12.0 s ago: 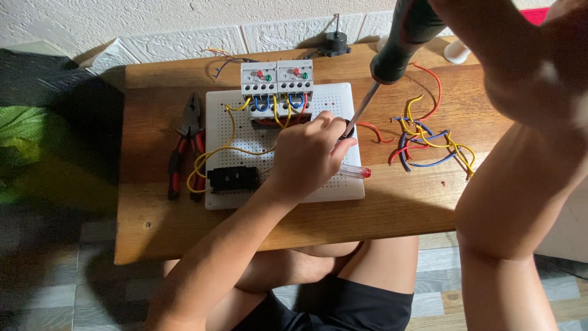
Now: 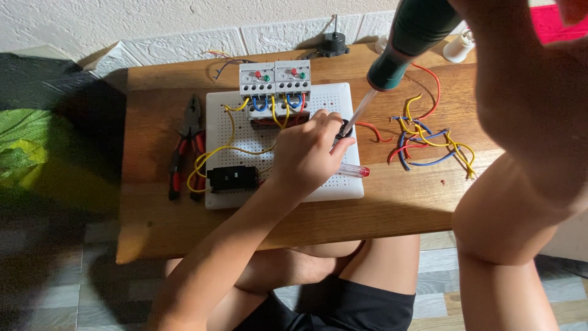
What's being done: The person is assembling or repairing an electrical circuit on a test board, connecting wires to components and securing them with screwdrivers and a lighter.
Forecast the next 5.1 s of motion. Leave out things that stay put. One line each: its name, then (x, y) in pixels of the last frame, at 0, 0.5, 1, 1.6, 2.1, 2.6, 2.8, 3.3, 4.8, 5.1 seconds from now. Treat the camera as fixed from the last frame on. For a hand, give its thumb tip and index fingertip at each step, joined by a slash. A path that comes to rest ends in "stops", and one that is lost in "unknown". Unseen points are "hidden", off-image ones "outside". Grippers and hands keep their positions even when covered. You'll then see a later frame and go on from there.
green-handled screwdriver: hidden hidden hidden (423, 110) (411, 120) (410, 134) stops
black lamp socket body: (344, 130) (342, 131) (339, 134) (354, 136) (354, 136) (358, 126) (363, 115) (374, 113) stops
black lamp socket cap: hidden hidden hidden hidden hidden hidden (335, 133) (350, 130) (346, 122) (351, 123)
left hand: (348, 138)/(335, 129) (347, 138)/(333, 132) (346, 144)/(330, 135) (334, 126)/(321, 124) (340, 133)/(343, 122) (333, 131)/(335, 127) (343, 129)/(343, 103) (353, 131)/(349, 90) (329, 132)/(332, 135) (331, 130)/(337, 134)

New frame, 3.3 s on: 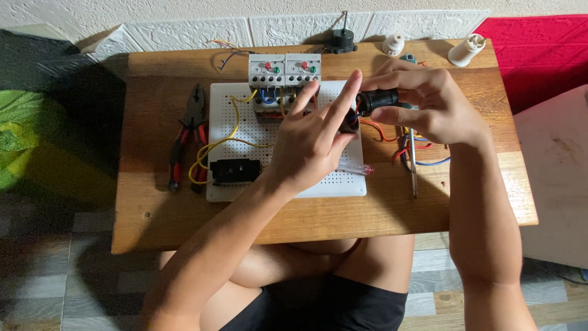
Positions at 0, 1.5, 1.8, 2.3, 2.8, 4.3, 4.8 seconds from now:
black lamp socket body: (378, 100) (375, 101) (379, 104) (381, 105) (374, 104) (369, 111) (368, 113)
left hand: (351, 123)/(351, 78) (327, 123)/(330, 126) (329, 120)/(335, 125) (324, 114)/(328, 132) (359, 115)/(350, 96) (356, 126)/(353, 105) (361, 129)/(353, 104)
right hand: (376, 121)/(362, 92) (349, 133)/(352, 108) (355, 134)/(354, 107) (366, 134)/(360, 102) (362, 131)/(364, 96) (362, 113)/(364, 97) (377, 100)/(354, 83)

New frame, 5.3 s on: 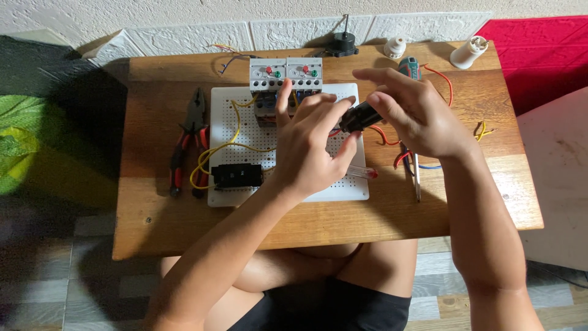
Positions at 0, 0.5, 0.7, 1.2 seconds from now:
left hand: (352, 129)/(353, 103) (352, 127)/(349, 84) (354, 129)/(343, 76) (343, 133)/(348, 83)

